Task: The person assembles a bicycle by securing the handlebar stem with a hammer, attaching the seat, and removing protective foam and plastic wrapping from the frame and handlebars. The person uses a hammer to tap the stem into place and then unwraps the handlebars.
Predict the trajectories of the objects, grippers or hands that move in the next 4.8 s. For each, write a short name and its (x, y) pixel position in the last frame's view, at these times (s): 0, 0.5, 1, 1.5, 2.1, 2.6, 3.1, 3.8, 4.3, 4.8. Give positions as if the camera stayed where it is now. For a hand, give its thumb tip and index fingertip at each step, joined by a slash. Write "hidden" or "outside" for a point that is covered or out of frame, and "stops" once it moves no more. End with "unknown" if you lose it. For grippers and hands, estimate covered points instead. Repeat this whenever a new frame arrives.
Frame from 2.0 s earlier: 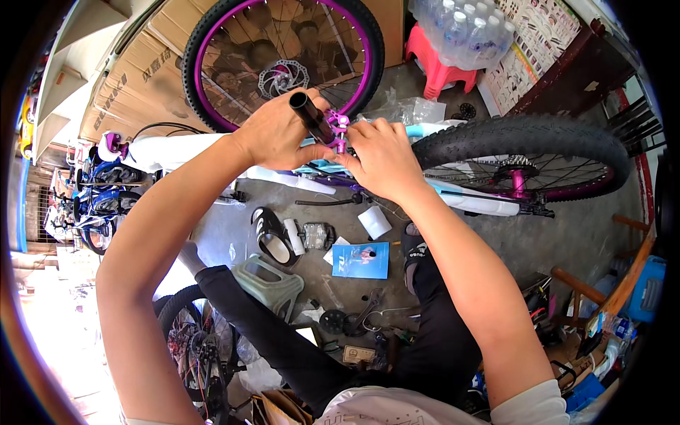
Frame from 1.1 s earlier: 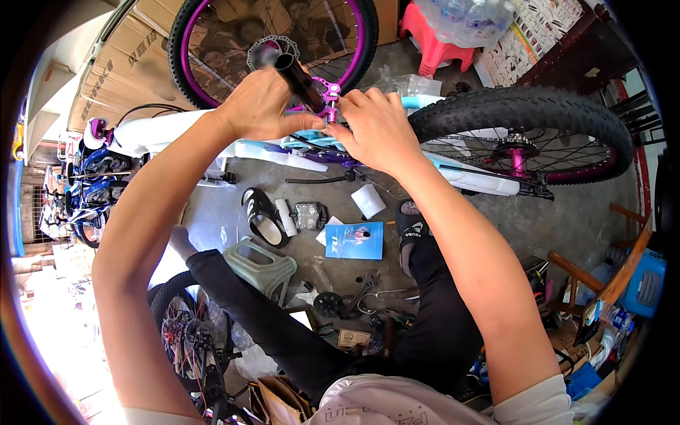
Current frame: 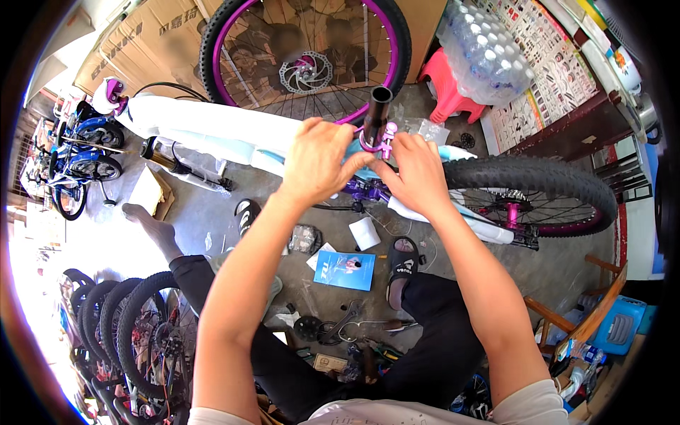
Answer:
left hand: (373, 158)/(350, 133) (357, 137)/(354, 130) (357, 129)/(352, 135) (357, 122)/(351, 127) (377, 99)/(350, 118) (399, 84)/(368, 91) (339, 321)/(336, 325) (367, 343)/(369, 338) (380, 332)/(377, 325) (337, 323)/(330, 317)
right hand: (375, 164)/(389, 152) (375, 166)/(395, 155) (375, 166)/(395, 152) (374, 162)/(392, 148) (370, 163)/(384, 143) (368, 161)/(389, 144) (374, 154)/(398, 142) (374, 161)/(396, 149) (371, 156)/(390, 139) (373, 158)/(385, 130)

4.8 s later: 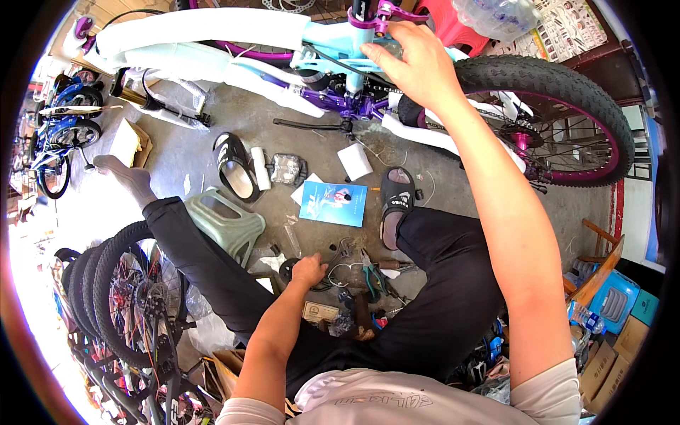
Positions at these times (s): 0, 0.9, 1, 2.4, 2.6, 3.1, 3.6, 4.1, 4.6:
wooden-handled claw hammer: hidden hidden hidden (529, 277) (532, 256) (297, 225) (351, 118) (365, 100) (368, 96)
left hand: (327, 265)/(319, 259) (295, 282)/(290, 280) (293, 283)/(289, 281) (297, 273)/(297, 272) (295, 260)/(298, 251) (320, 209)/(338, 187) (350, 95)/(378, 111) (365, 74)/(388, 96) (367, 72)/(390, 94)
right hand: (366, 51)/(380, 27) (441, 313)/(440, 313) (443, 315)/(443, 315) (526, 295)/(532, 285) (530, 290)/(540, 269) (390, 284)/(375, 266) (383, 21)/outside (380, 28)/(381, 7) (380, 26)/(381, 2)

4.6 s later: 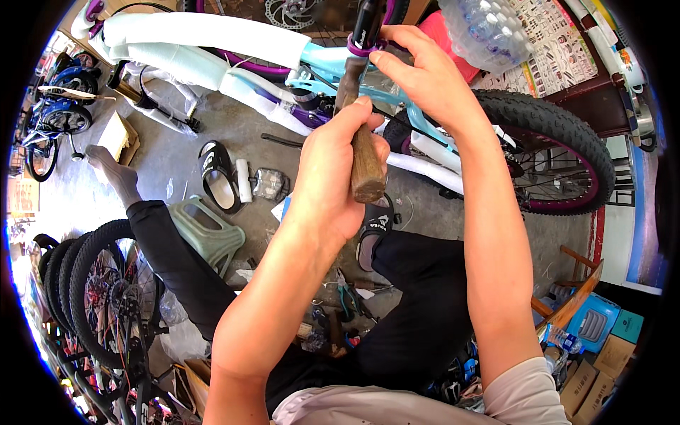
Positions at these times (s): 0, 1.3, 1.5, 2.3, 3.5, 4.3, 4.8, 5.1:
wooden-handled claw hammer: (358, 122) (350, 135) (351, 134) (347, 140) (311, 125) (318, 34) (328, 36) (328, 36)
purple quick-release seat post clamp: (367, 47) (366, 46) (365, 46) (365, 46) (366, 47) (357, 63) (351, 67) (350, 69)
left hand: (360, 100)/(379, 121) (351, 107)/(370, 127) (353, 107)/(371, 127) (348, 112)/(366, 131) (337, 120)/(342, 118) (304, 31)/(316, 25) (310, 31)/(327, 27) (311, 31)/(328, 27)
right hand: (377, 55)/(380, 30) (375, 56)/(378, 32) (375, 56)/(380, 32) (374, 56)/(380, 32) (375, 59)/(379, 33) (348, 95)/(350, 94) (339, 90)/(342, 94) (334, 90)/(338, 94)

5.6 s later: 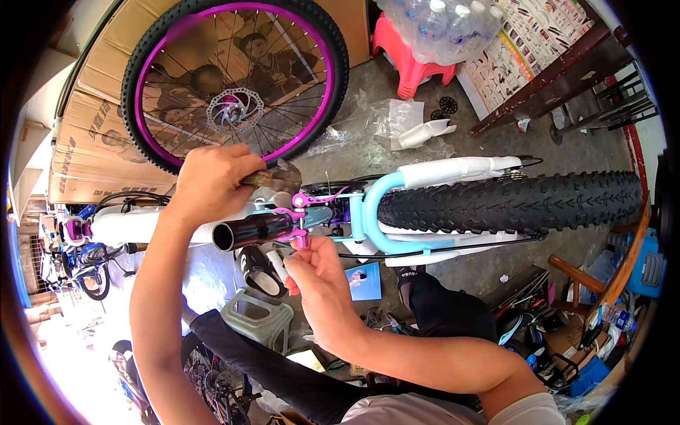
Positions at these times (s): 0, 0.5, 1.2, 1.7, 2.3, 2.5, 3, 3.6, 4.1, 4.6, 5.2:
wooden-handled claw hammer: (262, 177) (261, 178) (260, 182) (215, 216) (214, 320) (269, 323) (256, 332) (244, 335) (252, 333) (297, 340) (306, 341)
purple quick-release seat post clamp: (295, 221) (293, 222) (294, 222) (298, 220) (302, 212) (308, 205) (302, 207) (303, 207) (303, 207) (300, 210) (296, 217)
left hand: (243, 185)/(256, 167) (241, 187)/(254, 169) (240, 190)/(251, 172) (224, 205)/(225, 184) (268, 296)/(242, 267) (293, 296)/(311, 278) (286, 288)/(307, 283) (279, 288)/(300, 287) (283, 290)/(306, 286) (311, 303)/(335, 296) (315, 297)/(340, 288)
right hand: (287, 259)/(293, 250) (286, 259)/(292, 251) (286, 257)/(291, 252) (297, 248)/(295, 245) (311, 226)/(308, 235) (317, 215)/(318, 219) (312, 216)/(314, 222) unknown

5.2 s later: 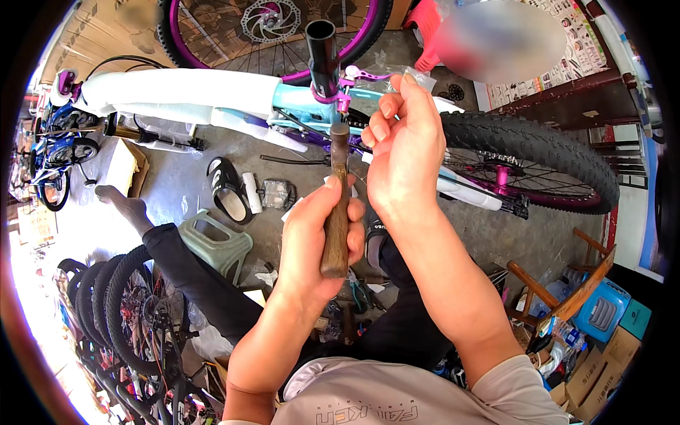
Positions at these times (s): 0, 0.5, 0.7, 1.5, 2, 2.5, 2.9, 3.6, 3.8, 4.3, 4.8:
wooden-handled claw hammer: (338, 193) (337, 194) (336, 198) (296, 269) (289, 276) stops
purple quick-release seat post clamp: (336, 92) (334, 91) (334, 91) (342, 87) (337, 85) (332, 102) (332, 94) (359, 71) (359, 67) (337, 67) (336, 65)
left hand: (330, 176)/(352, 180) (329, 176)/(353, 178) (326, 189)/(352, 184) (307, 269)/(300, 265) (255, 112)/(257, 63) (288, 77)/(395, 67) (288, 80)/(361, 51) (309, 94)/(352, 47) (315, 101)/(354, 48) (322, 97)/(337, 60) (317, 95)/(323, 67)
right hand: (407, 79)/(394, 83) (405, 79)/(392, 83) (408, 76)/(394, 81) (393, 85)/(383, 86) (350, 94)/(372, 74) (302, 104)/(366, 90) (305, 98)/(369, 84) (295, 63)/(328, 47) (296, 65)/(326, 39) (304, 55)/(333, 48) (297, 54)/(322, 39)

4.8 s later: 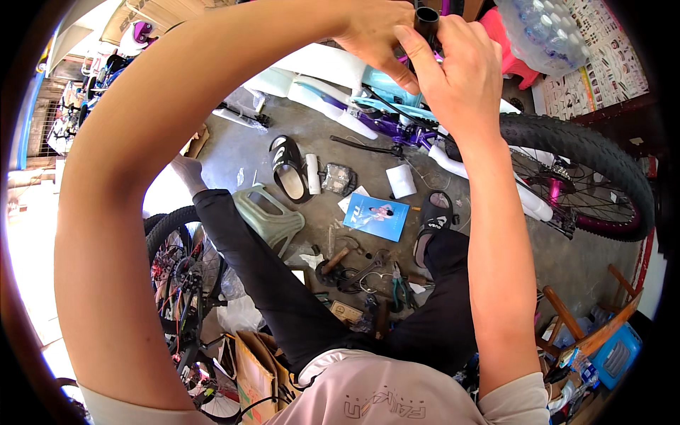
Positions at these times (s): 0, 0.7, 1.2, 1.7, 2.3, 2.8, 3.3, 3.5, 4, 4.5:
black bicycle saddle with light blue markings: hidden hidden hidden hidden (494, 330) (492, 320) (512, 328) (558, 318) (589, 232) (526, 15)
purple quick-release seat post clamp: (416, 58) (403, 61) hidden hidden hidden hidden (422, 74) stops
left hand: (405, 77)/(411, 54) (414, 80)/(413, 48) (420, 87)/(396, 74) (388, 278)/(379, 272) (327, 283)/(321, 281) (328, 292)/(325, 286) (341, 290)/(333, 284) (344, 289)/(336, 284) (343, 285)/(335, 281) (350, 287)/(342, 282)
right hand: (398, 34)/(417, 27) (402, 6)/(417, 13) (407, 8)/(414, 6) outside (499, 323)/(502, 322) (513, 311)/(499, 314) (530, 323)/(527, 318) (577, 324)/(572, 301) (654, 228)/(618, 117) outside

